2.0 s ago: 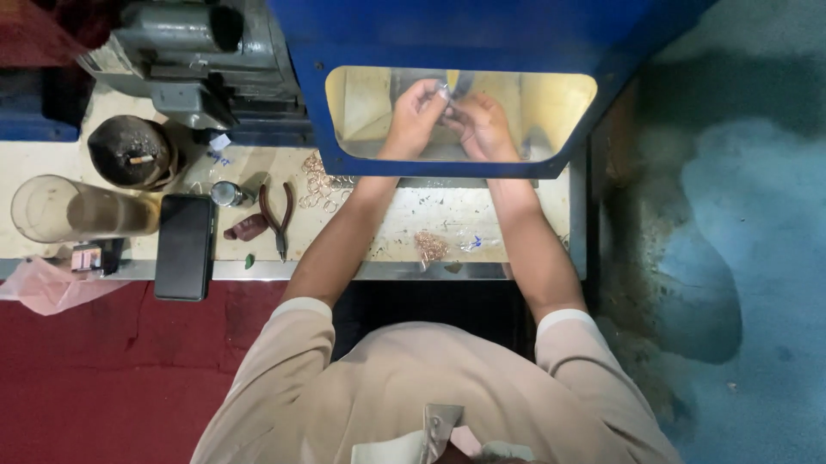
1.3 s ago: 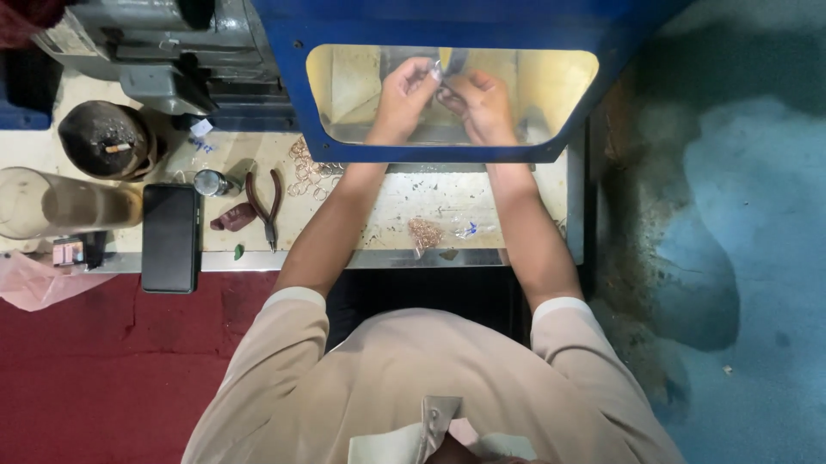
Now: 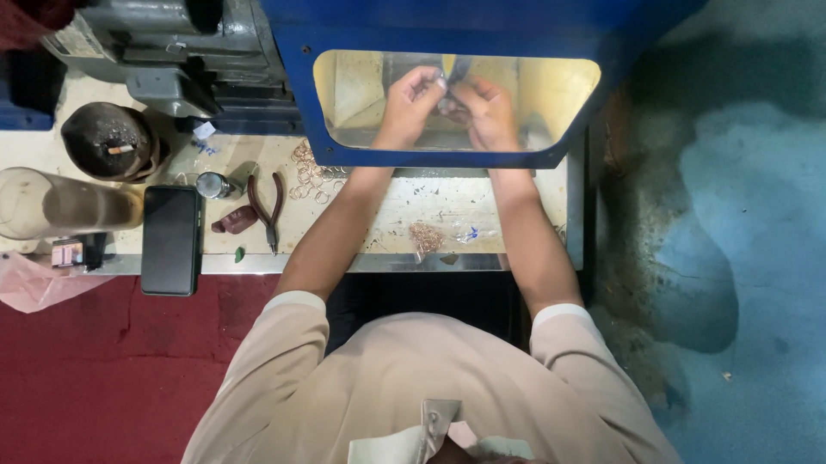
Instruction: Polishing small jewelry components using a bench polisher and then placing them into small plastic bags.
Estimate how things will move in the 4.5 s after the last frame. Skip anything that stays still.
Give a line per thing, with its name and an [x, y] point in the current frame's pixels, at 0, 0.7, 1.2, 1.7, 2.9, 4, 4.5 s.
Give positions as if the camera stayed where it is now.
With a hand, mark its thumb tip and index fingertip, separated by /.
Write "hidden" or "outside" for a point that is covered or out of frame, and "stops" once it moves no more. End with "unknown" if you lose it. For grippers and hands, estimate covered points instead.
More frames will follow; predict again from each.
bunch of small metal rings: [445, 93] [445, 90] [424, 74] [425, 86] [435, 79] [452, 82] [448, 83]
left hand: [448, 84]/[450, 83] [445, 82]/[444, 90] [418, 67]/[419, 70] [412, 69]/[405, 65] [427, 69]/[432, 54] [449, 81]/[452, 73] [444, 81]/[448, 77]

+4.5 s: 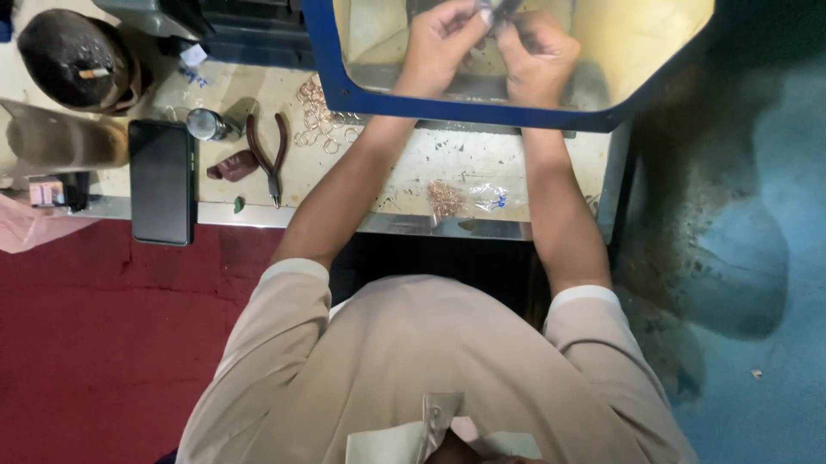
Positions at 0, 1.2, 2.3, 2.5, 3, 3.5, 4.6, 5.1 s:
left hand: [488, 16]/[494, 11] [481, 25]/[487, 24] [480, 26]/[486, 26] [479, 24]/[480, 27] [479, 18]/[489, 11] [479, 13]/[484, 12] [486, 16]/[492, 11] [475, 14]/[484, 5]
right hand: [497, 17]/[495, 23] [490, 33]/[490, 35] [478, 34]/[484, 22] [485, 29]/[484, 26] [493, 24]/[496, 28] [488, 14]/[485, 10] [490, 20]/[492, 35] [483, 20]/[484, 23]

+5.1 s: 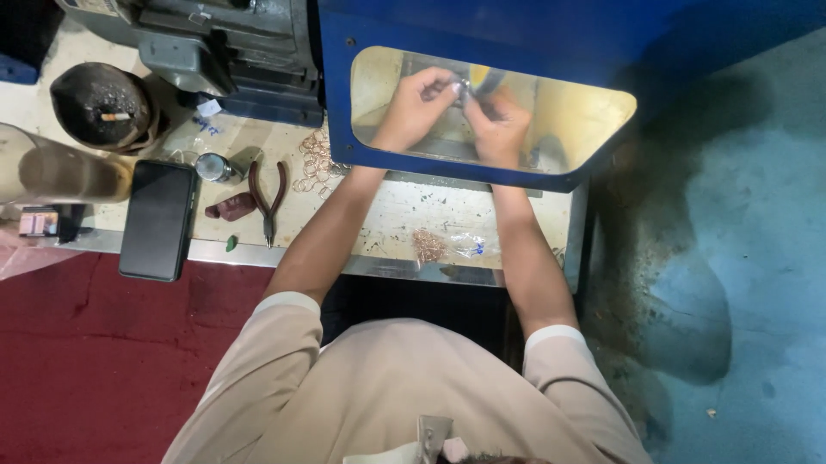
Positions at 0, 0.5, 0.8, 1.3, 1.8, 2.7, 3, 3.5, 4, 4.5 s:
left hand: [457, 89]/[464, 83] [470, 96]/[477, 93] [466, 89]/[472, 84] [460, 98]/[460, 95] [463, 98]/[465, 94] [465, 93]/[469, 100] [456, 97]/[459, 93] [461, 97]/[465, 99] [465, 91]/[471, 81] [461, 89]/[467, 91]
right hand: [464, 94]/[465, 96] [475, 97]/[473, 104] [471, 92]/[471, 104] [471, 104]/[469, 100] [470, 102]/[471, 100] [469, 95]/[468, 105] [466, 104]/[466, 101] [469, 102]/[464, 104] [472, 95]/[470, 114] [466, 94]/[465, 101]

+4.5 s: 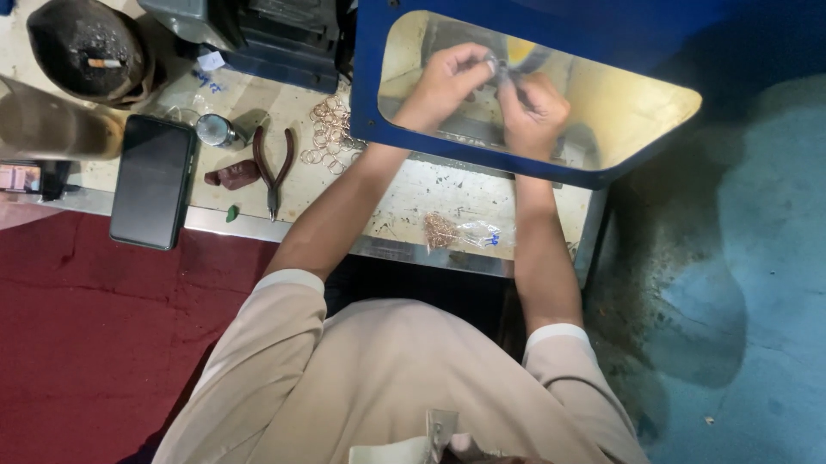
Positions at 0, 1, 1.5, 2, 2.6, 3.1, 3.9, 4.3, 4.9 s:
bunch of small metal rings: [499, 70] [499, 71] [501, 71] [497, 70] [448, 176] [499, 84] [501, 73] [496, 64] [504, 74]
left hand: [494, 67]/[500, 69] [493, 67]/[499, 69] [497, 66]/[504, 66] [493, 59]/[497, 61] [466, 32]/[471, 24] [493, 76]/[498, 72] [499, 69]/[508, 68] [490, 64]/[497, 64] [501, 73]/[509, 68]
right hand: [501, 74]/[498, 81] [500, 73]/[499, 74] [499, 71]/[499, 94] [495, 70]/[495, 77] [444, 171]/[439, 175] [506, 74]/[504, 79] [501, 74]/[498, 82] [496, 65]/[492, 74] [507, 76]/[505, 85]

